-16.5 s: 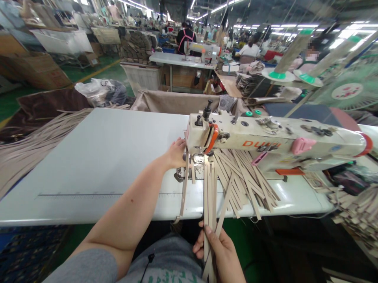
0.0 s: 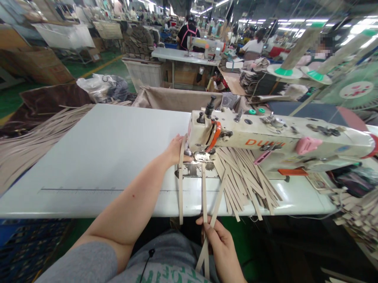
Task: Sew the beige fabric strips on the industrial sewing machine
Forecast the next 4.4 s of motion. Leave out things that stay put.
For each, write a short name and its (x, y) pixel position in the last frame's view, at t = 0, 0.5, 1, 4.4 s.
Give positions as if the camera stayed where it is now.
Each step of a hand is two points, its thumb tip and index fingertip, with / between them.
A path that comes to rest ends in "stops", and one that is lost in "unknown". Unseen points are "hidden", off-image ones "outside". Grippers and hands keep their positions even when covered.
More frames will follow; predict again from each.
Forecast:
right hand: (205, 219)/(198, 224) (205, 220)/(204, 211) (201, 218)/(200, 209) (226, 183)/(233, 171)

